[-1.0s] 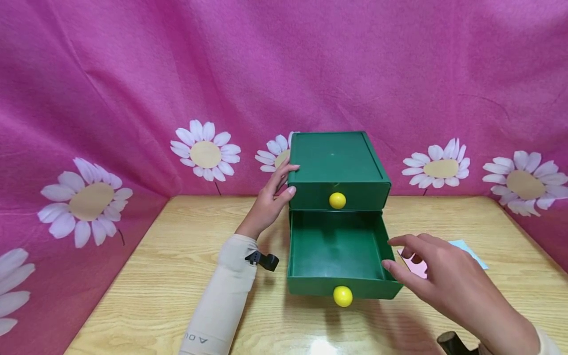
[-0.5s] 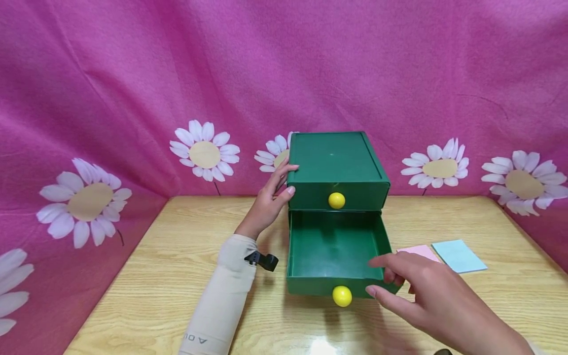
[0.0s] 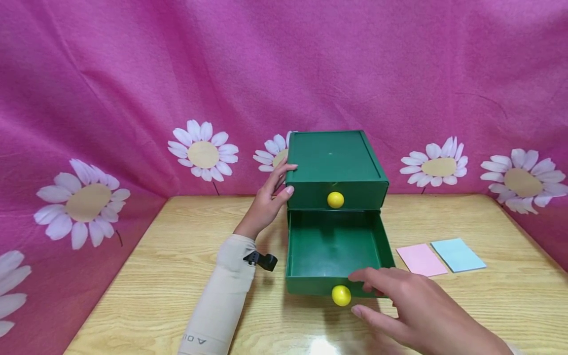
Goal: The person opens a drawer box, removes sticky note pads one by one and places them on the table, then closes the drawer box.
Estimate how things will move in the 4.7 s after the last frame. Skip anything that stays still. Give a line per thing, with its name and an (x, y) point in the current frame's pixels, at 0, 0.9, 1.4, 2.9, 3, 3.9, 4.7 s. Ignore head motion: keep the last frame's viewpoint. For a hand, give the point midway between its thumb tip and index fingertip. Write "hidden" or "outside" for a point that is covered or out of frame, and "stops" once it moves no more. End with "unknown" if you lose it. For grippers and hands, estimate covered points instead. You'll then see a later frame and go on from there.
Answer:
green drawer with yellow knob: (340, 257) (340, 257) (339, 257) (340, 252) (339, 250) (339, 244) (337, 238)
right hand: (350, 292) (338, 305) (333, 304) (336, 284) (336, 281) (336, 267) (334, 255)

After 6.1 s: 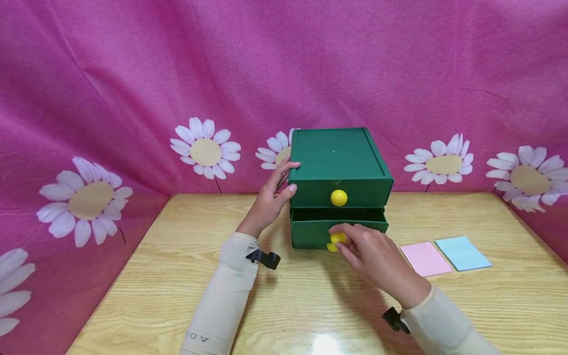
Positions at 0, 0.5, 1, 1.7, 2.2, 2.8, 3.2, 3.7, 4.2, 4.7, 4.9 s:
green drawer with yellow knob: (338, 230) (338, 226) (338, 223) (338, 220) stops
right hand: (334, 238) (334, 233) (333, 230) (332, 227) (332, 226) (333, 225) (335, 225) (341, 227) (341, 238) (336, 243) (334, 244)

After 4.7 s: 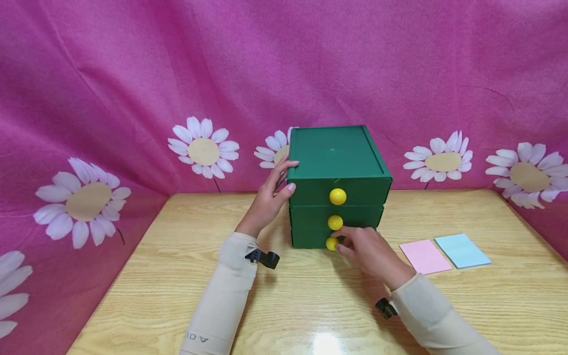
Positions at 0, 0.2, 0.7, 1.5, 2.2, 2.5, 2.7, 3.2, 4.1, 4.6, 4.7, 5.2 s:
green drawer with yellow knob: (334, 239) (334, 239) (333, 239) (333, 240) (333, 241) (332, 242) (333, 242) (333, 242) (335, 247) (335, 249) stops
right hand: (335, 241) (334, 243) (332, 244) (331, 246) (331, 247) (330, 248) (331, 249) (331, 252) (332, 259) (332, 263) (332, 264) (333, 268)

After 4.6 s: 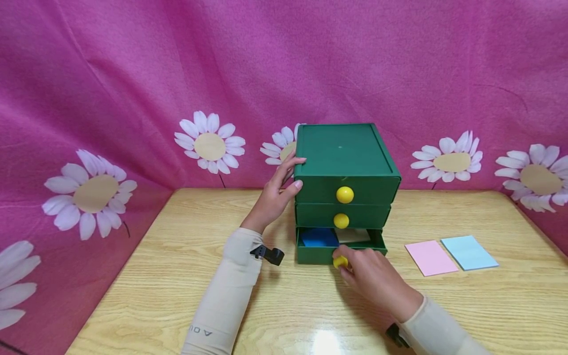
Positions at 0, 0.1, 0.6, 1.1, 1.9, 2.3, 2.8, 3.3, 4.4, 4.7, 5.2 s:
green drawer with yellow knob: (341, 248) (341, 249) (341, 251) (341, 253) (342, 256) (342, 259) (343, 261) (343, 262) (342, 268) stops
right hand: (337, 262) (337, 263) (338, 267) (339, 272) (339, 281) (342, 287) (341, 291) (342, 294) (340, 312) (343, 300) (334, 280)

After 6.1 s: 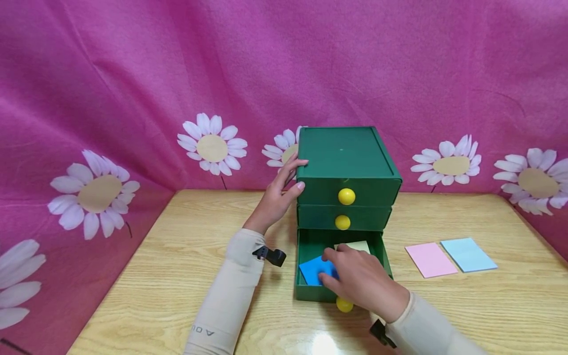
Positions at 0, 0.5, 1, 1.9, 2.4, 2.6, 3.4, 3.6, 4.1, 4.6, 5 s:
bright blue sticky note pad: (321, 270) (321, 270) (321, 270) (315, 270) (314, 269) (314, 267) (312, 260) (312, 260) (315, 260) (322, 259) (329, 263)
right hand: (323, 266) (319, 265) (317, 266) (315, 265) (317, 265) (317, 264) (316, 254) (316, 254) (318, 254) (324, 251) (328, 254)

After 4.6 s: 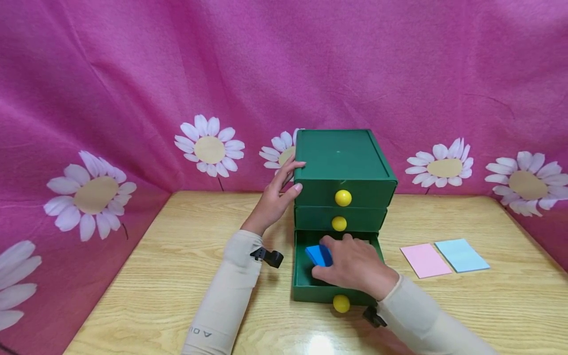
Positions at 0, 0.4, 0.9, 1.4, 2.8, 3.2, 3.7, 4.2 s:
bright blue sticky note pad: (322, 257) (329, 260) (345, 260) (367, 258) (417, 266) (427, 268) (431, 271) (438, 274)
right hand: (321, 252) (325, 254) (340, 256) (361, 253) (407, 259) (418, 261) (424, 264) (432, 268)

